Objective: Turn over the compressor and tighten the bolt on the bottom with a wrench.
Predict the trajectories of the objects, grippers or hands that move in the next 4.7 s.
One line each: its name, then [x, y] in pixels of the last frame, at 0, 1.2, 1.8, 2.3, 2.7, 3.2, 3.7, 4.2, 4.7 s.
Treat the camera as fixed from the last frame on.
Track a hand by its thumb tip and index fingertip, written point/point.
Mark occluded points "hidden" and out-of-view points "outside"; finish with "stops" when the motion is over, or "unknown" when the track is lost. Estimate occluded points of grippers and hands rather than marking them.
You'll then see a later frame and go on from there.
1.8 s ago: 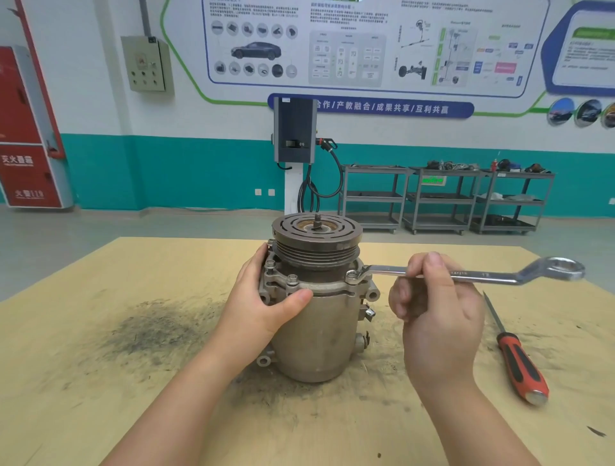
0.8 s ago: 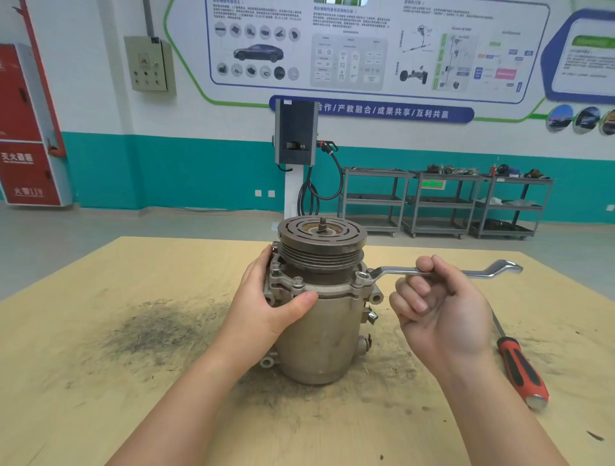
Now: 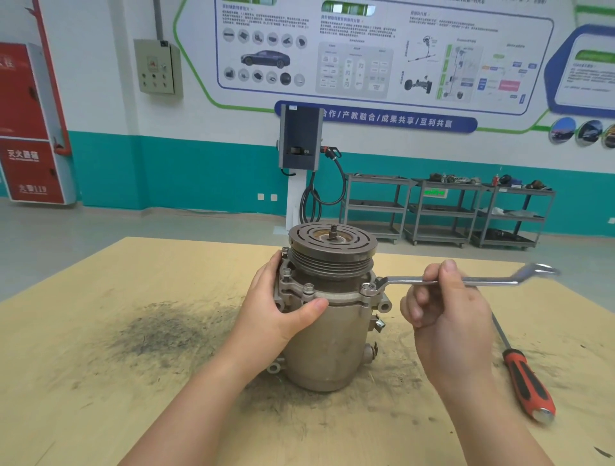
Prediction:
silver offset ring wrench: [461, 281] [446, 330] [466, 285] [457, 330] [486, 290] [478, 304] [486, 304] [454, 283] [452, 283]
right hand: [443, 258]/[425, 280] [396, 287]/[376, 299] [438, 268]/[427, 285] [401, 284]/[377, 299] [464, 263]/[425, 283] [428, 272]/[399, 294] [448, 269]/[412, 290] [431, 262]/[431, 274] [443, 265]/[432, 278]

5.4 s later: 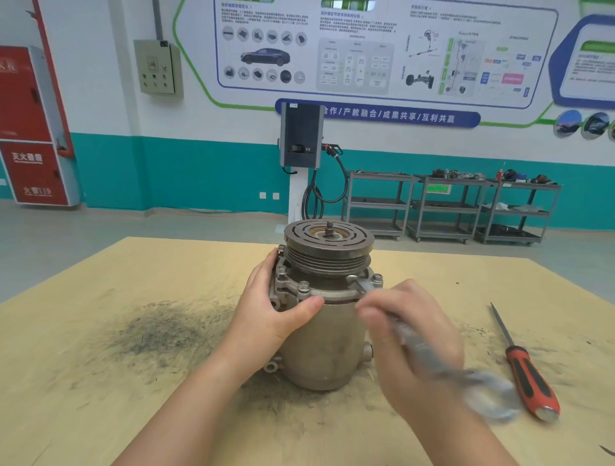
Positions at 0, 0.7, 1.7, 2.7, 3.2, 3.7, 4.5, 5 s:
silver offset ring wrench: [418, 346] [455, 277] [460, 317] [493, 302] [472, 295] [523, 319] [460, 275] [473, 319]
left hand: [320, 300]/[283, 242] [321, 298]/[283, 241] [319, 301]/[285, 242] [320, 301]/[287, 244] [321, 301]/[287, 242] [350, 300]/[264, 246] [323, 291]/[289, 245] [323, 293]/[285, 242]
right hand: [368, 301]/[356, 302] [436, 262]/[430, 275] [408, 284]/[376, 296] [462, 267]/[422, 289] [445, 271]/[417, 290] [489, 269]/[450, 281] [438, 254]/[425, 274] [424, 278]/[393, 292]

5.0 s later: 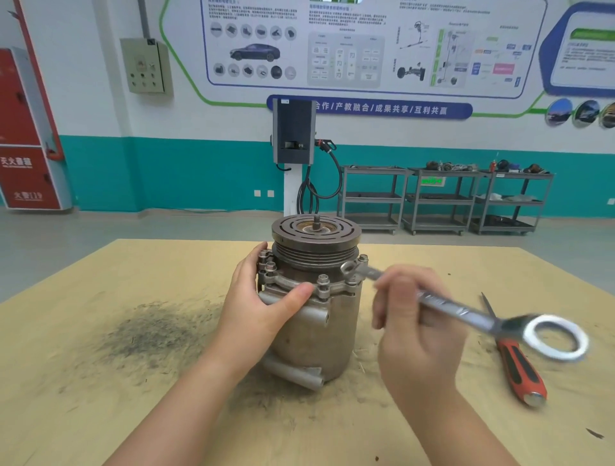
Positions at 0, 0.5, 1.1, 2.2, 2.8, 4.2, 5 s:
silver offset ring wrench: [452, 308] [444, 264] [431, 271] [424, 266] [431, 304] [430, 271] [379, 347]
left hand: [308, 289]/[272, 239] [314, 289]/[260, 239] [287, 266]/[260, 246] [318, 295]/[257, 231] [314, 292]/[256, 232] [316, 290]/[260, 233] [316, 292]/[261, 234]
right hand: [403, 270]/[375, 285] [437, 242]/[417, 260] [415, 248]/[388, 268] [408, 248]/[387, 260] [376, 271]/[359, 279] [403, 258]/[389, 267] [337, 299]/[328, 293]

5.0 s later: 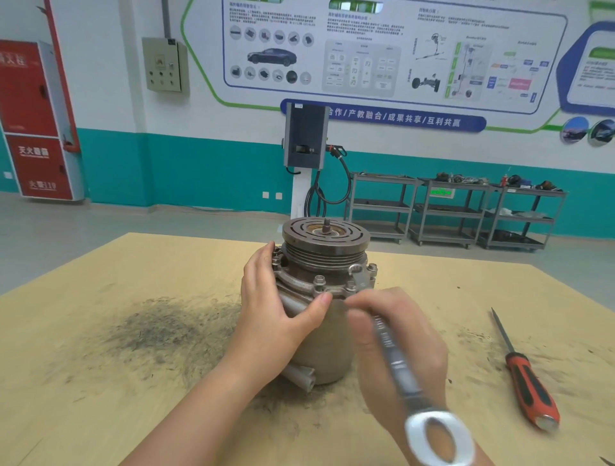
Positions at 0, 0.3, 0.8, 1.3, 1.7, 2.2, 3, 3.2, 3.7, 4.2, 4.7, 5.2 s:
gray metal compressor with pulley: [320, 302] [320, 303] [320, 304] [320, 303] [321, 303] [320, 302] [317, 300] [317, 299] [316, 297] [322, 292] [324, 275] [326, 272]
silver offset ring wrench: [394, 357] [449, 290] [438, 293] [447, 291] [454, 319] [291, 332] [432, 284] [418, 280] [406, 272] [306, 306] [406, 225] [415, 243]
left hand: [328, 297]/[275, 235] [327, 295]/[275, 236] [329, 295]/[276, 235] [328, 297]/[274, 234] [329, 295]/[278, 236] [302, 305]/[280, 248] [322, 302]/[261, 241] [317, 295]/[270, 249] [338, 315]/[275, 247] [319, 279]/[283, 251] [343, 276]/[281, 243] [334, 276]/[293, 261]
right hand: [353, 305]/[344, 299] [414, 269]/[403, 285] [415, 275]/[413, 290] [419, 258]/[411, 286] [431, 275]/[401, 307] [293, 302]/[294, 299] [407, 271]/[391, 277] [399, 270]/[389, 271] [390, 262]/[384, 265] [303, 282]/[305, 291] [386, 204]/[359, 221] [404, 240]/[397, 240]

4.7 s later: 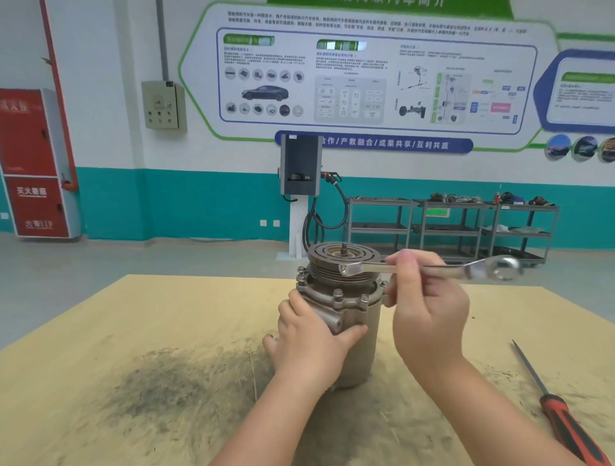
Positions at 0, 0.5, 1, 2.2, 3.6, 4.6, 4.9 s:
silver offset ring wrench: [430, 270] [433, 280] [423, 350] [452, 300] [433, 289] [447, 286] [436, 296]
left hand: [359, 318]/[291, 285] [350, 319]/[304, 303] [350, 318]/[304, 302] stops
right hand: [406, 248]/[378, 266] [420, 277]/[414, 278] [395, 306]/[384, 303] [432, 285]/[436, 280] [417, 285]/[417, 276] [421, 281]/[420, 274] [420, 291]/[422, 285]

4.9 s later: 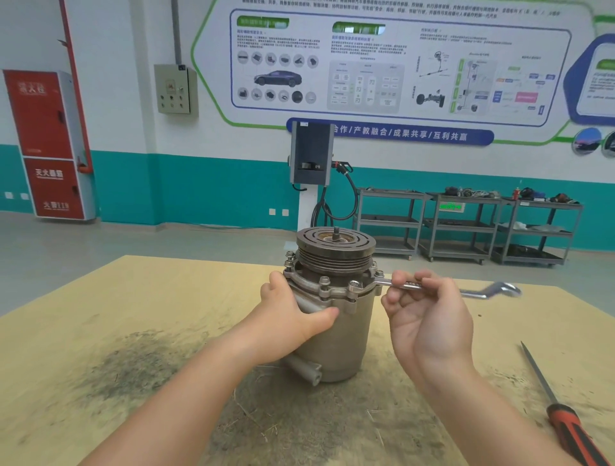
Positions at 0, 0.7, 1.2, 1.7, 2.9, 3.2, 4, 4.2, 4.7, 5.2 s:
silver offset ring wrench: [434, 289] [417, 304] [460, 270] [455, 270] [450, 270] [472, 304] [466, 275] [459, 274] [391, 335] [451, 270]
left hand: [338, 305]/[294, 288] [341, 305]/[294, 294] [363, 306]/[296, 313] [346, 306]/[310, 254] [341, 299]/[314, 259] stops
right hand: [416, 283]/[418, 276] [379, 267]/[374, 266] [429, 263]/[456, 248] [434, 266]/[451, 251] [432, 259]/[440, 247] [424, 274]/[407, 271] [442, 269]/[444, 254] [437, 268]/[438, 259] [355, 306]/[345, 295] [439, 257]/[446, 247]

